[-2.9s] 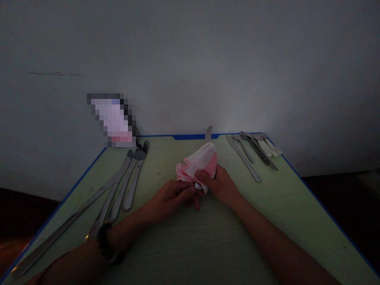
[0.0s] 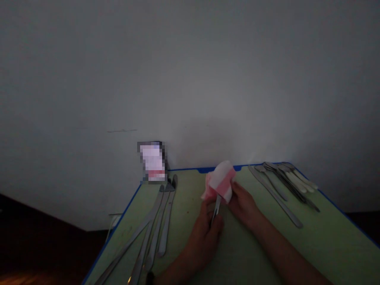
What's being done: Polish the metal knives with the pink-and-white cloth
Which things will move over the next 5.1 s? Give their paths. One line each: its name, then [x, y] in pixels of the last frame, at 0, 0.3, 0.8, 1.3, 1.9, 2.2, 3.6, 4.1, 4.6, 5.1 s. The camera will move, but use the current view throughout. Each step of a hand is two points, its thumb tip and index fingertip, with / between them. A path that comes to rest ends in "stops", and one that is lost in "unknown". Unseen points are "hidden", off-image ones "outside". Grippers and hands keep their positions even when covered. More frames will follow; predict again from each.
pink-and-white cloth: [219, 182] [216, 178] [233, 183] [218, 187] [236, 189] [227, 190] [232, 186] [219, 181] [232, 182] [224, 183]
metal table knife: [217, 204] [218, 206] [222, 198] [224, 211] [226, 215] [221, 217] [225, 212] [219, 207] [226, 211] [224, 209]
left hand: [223, 215]/[218, 199] [221, 214]/[218, 196] [221, 215]/[220, 199] [226, 219]/[226, 207] [228, 224]/[229, 213] [228, 219]/[228, 213] [225, 221]/[228, 207] [221, 213]/[221, 201] [227, 222]/[229, 208] [225, 219]/[225, 205]
right hand: [230, 181]/[227, 181] [238, 176]/[228, 179] [247, 177]/[238, 174] [232, 178]/[223, 179] [240, 176]/[233, 185] [235, 177]/[228, 183] [237, 176]/[231, 179] [229, 179]/[224, 178] [243, 174]/[231, 175] [236, 175]/[226, 175]

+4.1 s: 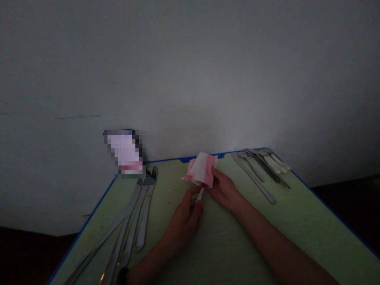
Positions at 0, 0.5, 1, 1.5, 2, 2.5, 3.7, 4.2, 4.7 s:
pink-and-white cloth: [201, 170] [214, 170] [206, 171] [227, 168] [214, 171] [217, 170] [210, 172] [215, 170] [214, 170]
metal table knife: [200, 195] [208, 198] [206, 197] [213, 199] [207, 199] [209, 217] [210, 217] [211, 215] [210, 213]
left hand: [202, 200]/[203, 190] [208, 208]/[211, 195] [206, 206]/[207, 193] [210, 212]/[213, 196] [206, 208]/[210, 191] [209, 229]/[212, 194] [210, 227]/[211, 191] [210, 226]/[214, 196] [209, 226]/[214, 196]
right hand: [211, 167]/[206, 167] [225, 162]/[213, 164] [217, 163]/[208, 163] [233, 160]/[226, 161] [224, 163]/[214, 165] [226, 162]/[217, 163] [221, 162]/[211, 165] [225, 161]/[214, 161] [224, 161]/[215, 164]

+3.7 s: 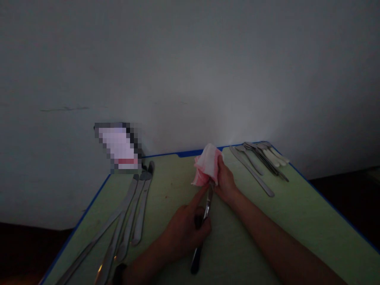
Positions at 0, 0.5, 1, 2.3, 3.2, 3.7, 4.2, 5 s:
metal table knife: [207, 211] [208, 208] [207, 207] [213, 205] [205, 201] [209, 200] [213, 199] [207, 202]
left hand: [207, 220]/[208, 185] [206, 219]/[211, 190] [206, 220]/[211, 189] [219, 249]/[217, 240] [216, 237]/[206, 244] [220, 237]/[224, 235] [212, 228]/[216, 208] [221, 243]/[209, 248]
right hand: [219, 155]/[208, 159] [223, 155]/[211, 155] [221, 155]/[213, 158] [219, 157]/[214, 161] [208, 162]/[204, 166] unknown

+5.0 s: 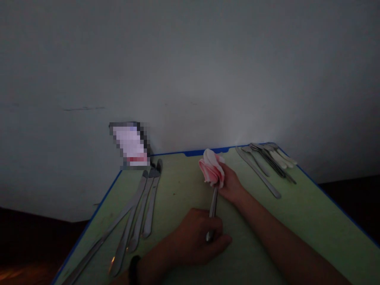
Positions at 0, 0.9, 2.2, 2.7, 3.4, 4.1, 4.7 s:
pink-and-white cloth: [212, 168] [220, 167] [249, 141] [194, 178] [238, 144] [221, 177] [214, 184]
metal table knife: [214, 199] [215, 203] [229, 178] [210, 159] [231, 181] [209, 157] [237, 163]
left hand: [228, 240]/[216, 245] [226, 246]/[213, 252] [216, 206]/[221, 197] [203, 191]/[201, 208] [221, 211]/[214, 231] [208, 198]/[208, 219] [228, 224]/[220, 239]
right hand: [214, 162]/[210, 163] [221, 160]/[217, 156] [261, 132]/[245, 136] [205, 166]/[200, 180] [254, 136]/[241, 149] [232, 161]/[225, 170] [237, 162]/[229, 163]

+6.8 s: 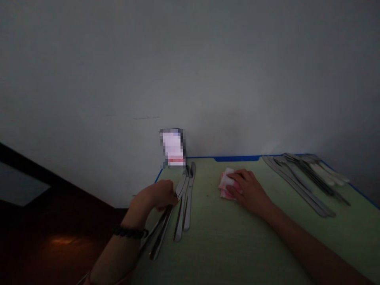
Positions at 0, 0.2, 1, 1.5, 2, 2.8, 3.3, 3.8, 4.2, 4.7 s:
pink-and-white cloth: [229, 184] [229, 183] [241, 177] [243, 180] [234, 182] [233, 173] [243, 173] [242, 170] [227, 180] [260, 164]
metal table knife: [170, 209] [169, 212] [222, 196] [227, 190] [232, 197] [235, 189] [243, 186] [250, 194] [243, 180] [258, 199]
left hand: [174, 202]/[167, 208] [175, 204]/[169, 209] [224, 183]/[228, 188] [228, 188]/[227, 175] [235, 205]/[243, 208] [233, 196]/[234, 194] [237, 201]/[238, 199] [246, 218]/[247, 217] [240, 203]/[240, 220] [246, 232]/[238, 238]
right hand: [230, 187]/[228, 176] [230, 188]/[228, 176] [256, 163]/[250, 162] [255, 164]/[248, 164] [240, 174]/[237, 177] [243, 172]/[238, 166] [252, 166]/[244, 167] [254, 164]/[245, 167] [238, 178]/[232, 190] [268, 158]/[262, 162]

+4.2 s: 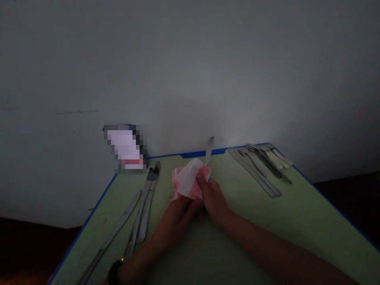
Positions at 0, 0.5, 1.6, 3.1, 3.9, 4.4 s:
pink-and-white cloth: [190, 180] [225, 158] [229, 157] [214, 156] [213, 159] [193, 178]
metal table knife: [203, 178] [218, 195] [214, 191] [211, 185] [209, 187] [201, 181]
left hand: [201, 203]/[201, 220] [206, 232]/[197, 241] [205, 214]/[209, 210] [202, 207]/[206, 212] [202, 206]/[206, 212] [199, 203]/[202, 208]
right hand: [199, 177]/[195, 189] [231, 152]/[226, 156] [238, 145]/[229, 149] [222, 157]/[221, 164] [221, 161]/[219, 166] [202, 184]/[199, 188]

